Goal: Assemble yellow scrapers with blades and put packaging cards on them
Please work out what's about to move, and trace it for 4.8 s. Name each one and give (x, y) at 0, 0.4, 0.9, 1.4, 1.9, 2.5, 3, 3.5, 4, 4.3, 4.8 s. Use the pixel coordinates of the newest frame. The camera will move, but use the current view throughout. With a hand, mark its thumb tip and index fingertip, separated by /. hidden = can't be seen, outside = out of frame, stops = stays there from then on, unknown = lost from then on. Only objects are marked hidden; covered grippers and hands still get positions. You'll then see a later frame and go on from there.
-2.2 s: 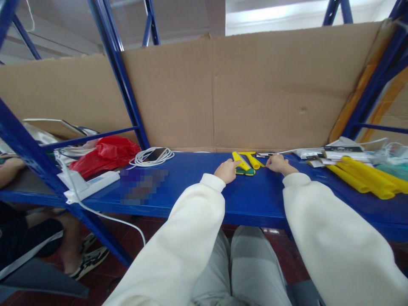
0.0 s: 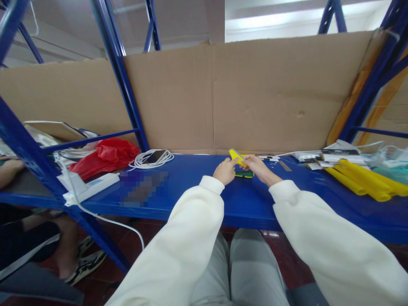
yellow plastic scraper: (236, 158) (237, 158) (226, 169) (230, 174) stops
left hand: (232, 168)/(237, 158) (230, 172)/(242, 160) (230, 166)/(229, 151) (237, 171)/(235, 157) (240, 174)/(238, 159) stops
right hand: (241, 162)/(242, 160) (242, 159)/(242, 159) (276, 159)/(272, 159) (272, 169)/(270, 169) (273, 167)/(270, 168) (272, 168)/(268, 166) (274, 167)/(270, 166) (275, 168)/(271, 168) (276, 168)/(271, 169) (273, 169)/(270, 169) (271, 169)/(268, 171)

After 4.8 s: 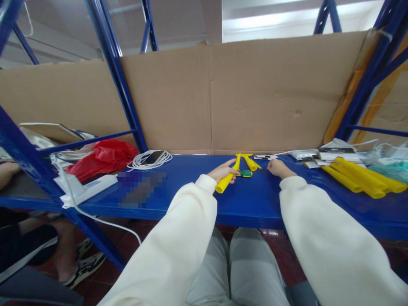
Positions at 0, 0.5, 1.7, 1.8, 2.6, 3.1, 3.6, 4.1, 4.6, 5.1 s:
yellow plastic scraper: (229, 176) (229, 177) (229, 173) (229, 173) (224, 170) stops
green and yellow screwdriver: (244, 173) (244, 173) (244, 173) (244, 173) (240, 172) (253, 161) (254, 156) stops
left hand: (238, 173)/(236, 159) (238, 173)/(236, 159) (238, 169)/(239, 156) (238, 169)/(239, 156) (230, 163)/(226, 154) (228, 164)/(225, 154) (230, 164)/(225, 155) (231, 164)/(226, 156) (229, 165)/(226, 156) (228, 166)/(225, 156)
right hand: (269, 168)/(267, 170) (272, 170)/(267, 170) (239, 156)/(242, 154) (239, 156)/(241, 155) (238, 176)/(240, 175) (254, 164)/(252, 161) (254, 159)/(253, 157) stops

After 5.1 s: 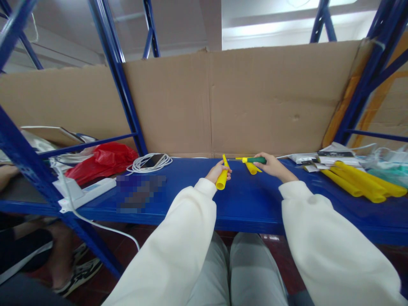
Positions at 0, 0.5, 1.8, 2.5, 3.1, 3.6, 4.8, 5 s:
right hand: (254, 163)/(253, 160) (254, 163)/(253, 160) (252, 154)/(259, 154) (266, 140)/(262, 154) (261, 145)/(261, 151) stops

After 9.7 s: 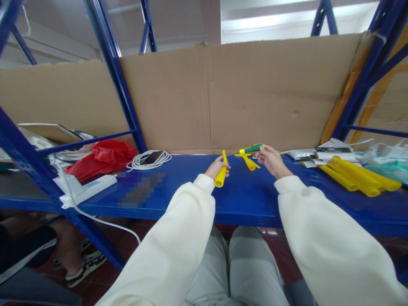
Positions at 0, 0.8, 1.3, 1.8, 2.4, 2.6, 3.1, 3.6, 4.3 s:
green and yellow screwdriver: (251, 149) (251, 150) (251, 151) (244, 161) (238, 171) stops
right hand: (256, 143)/(260, 149) (257, 142)/(262, 151) (257, 142)/(262, 150) (249, 154)/(253, 157) (243, 170)/(247, 171) (244, 170)/(248, 171) stops

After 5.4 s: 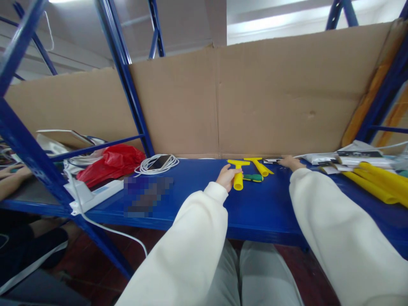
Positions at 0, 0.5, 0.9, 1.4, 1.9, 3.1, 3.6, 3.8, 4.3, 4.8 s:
yellow plastic scraper: (238, 173) (239, 173) (237, 172) (236, 172) (235, 171) (225, 155) (225, 160) (228, 160) (233, 160) hidden
black and white packaging card: (273, 160) (275, 157) (280, 151) (288, 142) hidden (244, 163) (243, 166) (240, 162) stops
left hand: (243, 166)/(229, 163) (244, 165)/(230, 163) (241, 168)/(228, 162) (240, 168)/(228, 162) (237, 165)/(226, 159) (235, 151)/(231, 148) (235, 158)/(231, 156) unknown

